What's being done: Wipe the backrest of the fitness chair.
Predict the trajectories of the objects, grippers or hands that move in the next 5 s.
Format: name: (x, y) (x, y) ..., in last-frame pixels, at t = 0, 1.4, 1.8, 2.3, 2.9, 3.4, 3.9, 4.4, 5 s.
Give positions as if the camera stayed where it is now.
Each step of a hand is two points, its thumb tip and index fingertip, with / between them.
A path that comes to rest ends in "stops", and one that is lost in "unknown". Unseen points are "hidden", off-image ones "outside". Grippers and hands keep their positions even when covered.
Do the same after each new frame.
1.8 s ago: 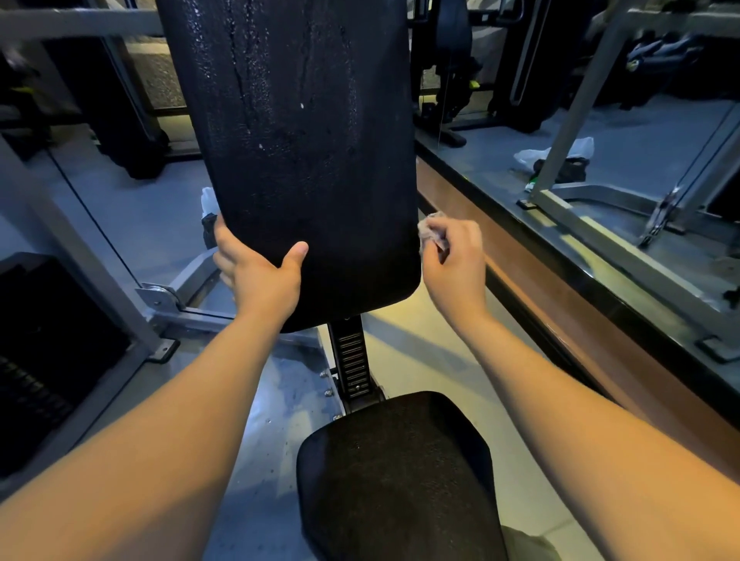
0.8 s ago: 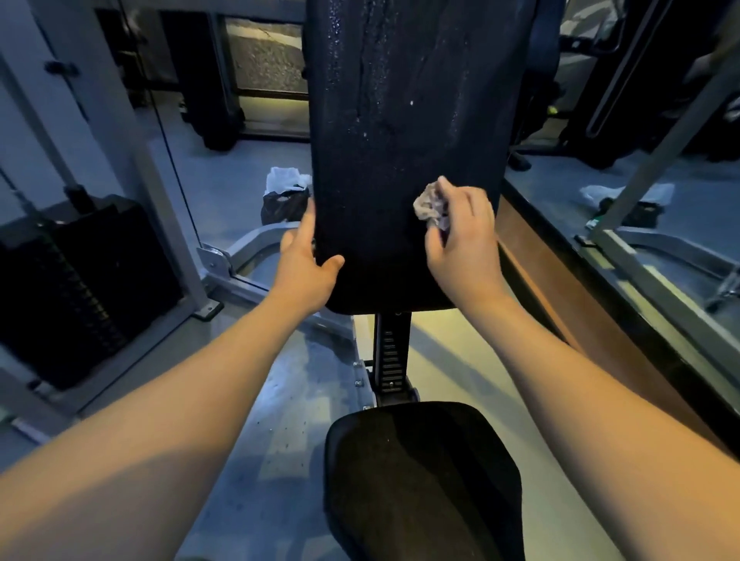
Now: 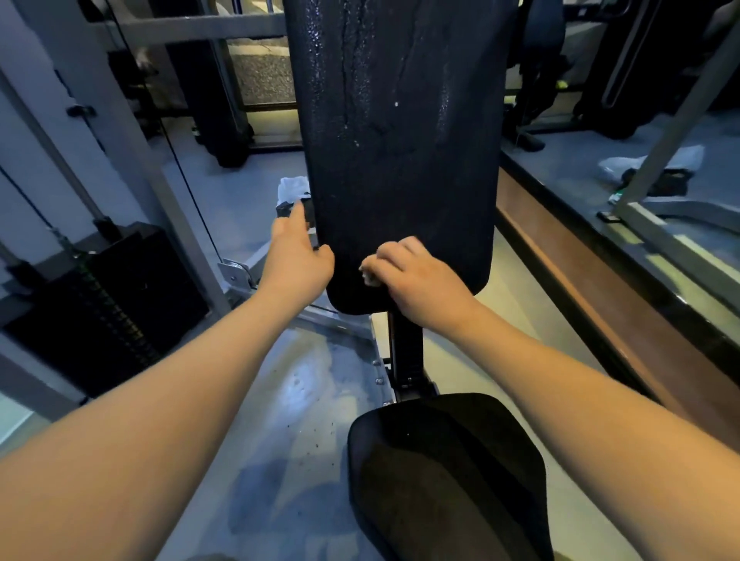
crumpled paper wipe: (370, 275) (409, 360) (398, 361) (394, 375) (391, 383) (394, 380) (401, 353) (460, 190) (401, 154)
left hand: (323, 244)/(316, 206) (384, 335)/(391, 347) (399, 347)/(385, 337) (382, 348)/(388, 367) (387, 344)/(402, 363) (382, 351)/(374, 341) (395, 333)/(405, 341) (342, 212)/(348, 200) (343, 237)/(308, 171)
right hand: (394, 279)/(372, 263) (431, 315)/(415, 331) (413, 308)/(421, 342) (419, 329)/(415, 313) (401, 336)/(406, 314) (403, 361)/(397, 362) (412, 327)/(405, 333) (472, 188)/(465, 173) (406, 171)/(401, 146)

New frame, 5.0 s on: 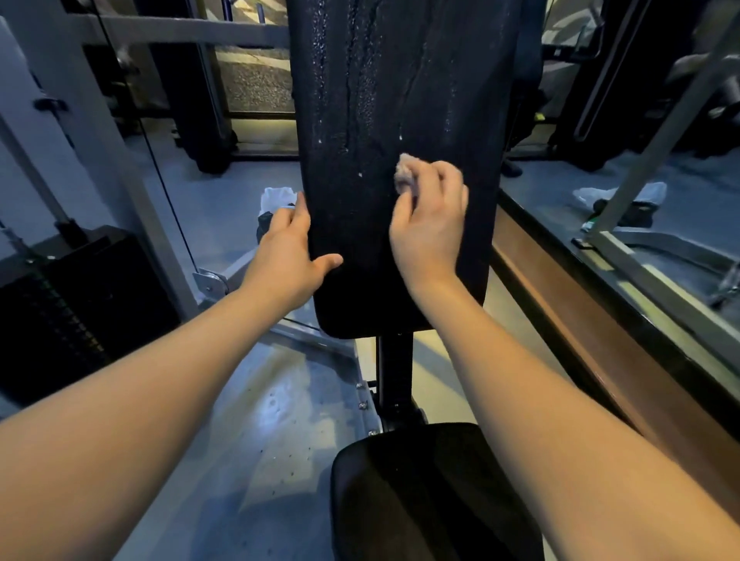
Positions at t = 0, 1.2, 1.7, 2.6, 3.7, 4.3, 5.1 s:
crumpled paper wipe: (406, 175) (336, 96) (302, 174) (326, 123) (283, 47) (291, 127) (300, 49)
left hand: (339, 257)/(305, 185) (338, 254)/(299, 189) (337, 255)/(301, 200) (320, 143)/(318, 121) (280, 59)/(278, 68) (297, 140)/(289, 142) (297, 78)/(304, 79)
right hand: (410, 192)/(407, 167) (357, 104)/(335, 94) (331, 179)/(312, 177) (386, 147)/(355, 127) (352, 212)/(376, 148) (351, 210)/(378, 140) (353, 209)/(379, 140)

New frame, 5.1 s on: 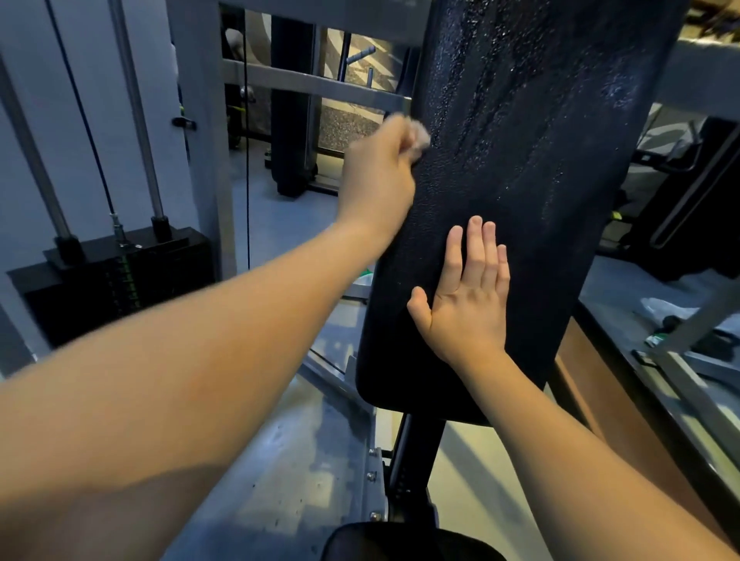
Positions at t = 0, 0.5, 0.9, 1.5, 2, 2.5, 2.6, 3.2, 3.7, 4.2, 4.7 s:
crumpled paper wipe: (416, 138) (391, 170) (365, 274) (398, 219) (434, 252) (428, 255) (417, 327) (472, 353) (523, 304) (461, 318) (523, 243)
left hand: (405, 159)/(413, 163) (389, 174)/(380, 186) (370, 270)/(360, 285) (397, 230)/(407, 229) (410, 277)/(439, 268) (386, 291)/(424, 274) (380, 355)/(422, 342) (471, 334)/(490, 346) (416, 301)/(435, 244) (404, 331)/(432, 245) (406, 333)/(425, 244)
right hand: (421, 283)/(465, 227) (422, 284)/(466, 226) (421, 284)/(466, 226) (432, 292)/(469, 231) (461, 325)/(487, 271) (472, 349)/(492, 290) (480, 359)/(493, 297) (468, 346)/(481, 322) (512, 321)/(527, 297) (476, 329)/(462, 319) (533, 268)/(521, 249)

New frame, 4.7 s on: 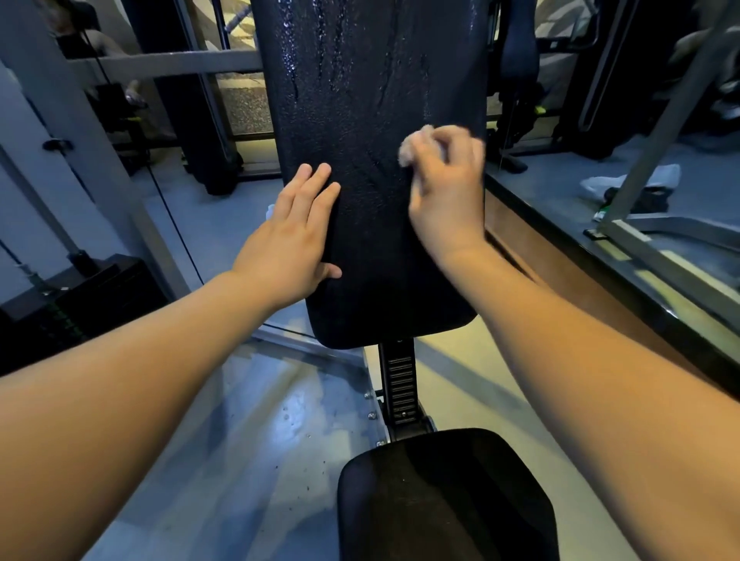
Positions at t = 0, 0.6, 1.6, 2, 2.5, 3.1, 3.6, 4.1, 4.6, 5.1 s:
crumpled paper wipe: (413, 148) (365, 154) (337, 119) (312, 106) (342, 189) (455, 57) (466, 14) outside (490, 63) (487, 179)
left hand: (339, 272)/(325, 180) (336, 273)/(310, 201) (273, 104)/(255, 96) (251, 57)/(256, 88) (250, 68)/(262, 85) (243, 63)/(261, 93) (243, 66)/(257, 93) (243, 65)/(250, 94) stops
right hand: (429, 169)/(414, 154) (381, 157)/(363, 143) (341, 153)/(335, 144) (302, 118)/(311, 121) (335, 208)/(352, 204) (461, 65)/(472, 47) (476, 20)/(488, 1) (471, 7)/(486, 7) (507, 40)/(498, 65) (478, 174)/(480, 183)

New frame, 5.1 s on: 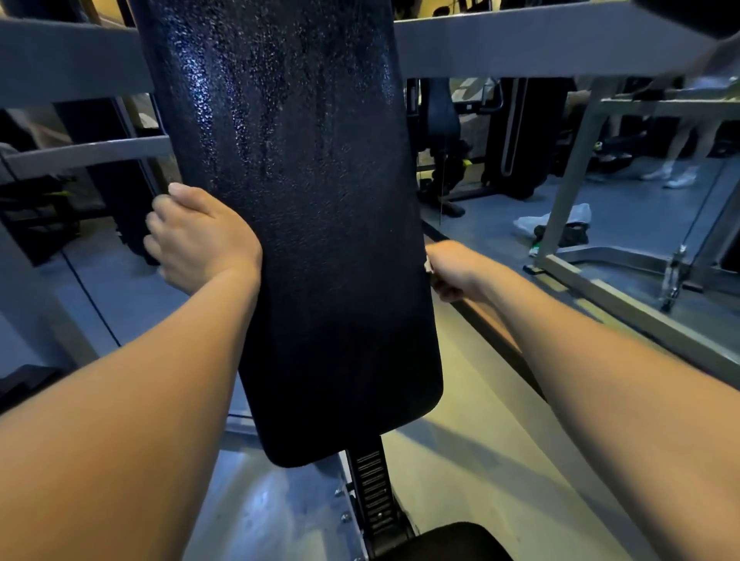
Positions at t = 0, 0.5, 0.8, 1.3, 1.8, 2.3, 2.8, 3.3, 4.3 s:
crumpled paper wipe: (429, 265) (432, 291) (423, 213) (413, 156) (403, 94) (372, 79) (383, 128) (394, 174) (316, 67)
right hand: (420, 260)/(423, 270) (434, 284)/(437, 298) (431, 218)/(423, 211) (408, 132)/(403, 148) (403, 103)/(416, 82) (381, 91)/(391, 76) (389, 138)/(397, 123) (399, 177)/(405, 169) (327, 68)/(338, 67)

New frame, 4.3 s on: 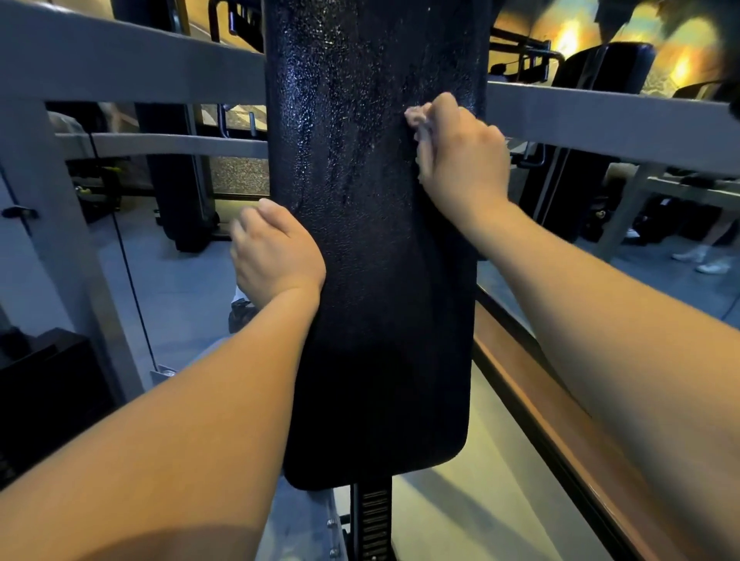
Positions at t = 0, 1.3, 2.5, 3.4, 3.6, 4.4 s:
crumpled paper wipe: (416, 118) (312, 154) (302, 145) (386, 125) (404, 130) (447, 109)
left hand: (253, 203)/(261, 219) (248, 209)/(263, 221) (247, 216)/(265, 226) stops
right hand: (427, 121)/(435, 120) (323, 144)/(330, 150) (322, 130)/(327, 136) (404, 134)/(402, 123) (407, 142)/(417, 130) (452, 117)/(465, 106)

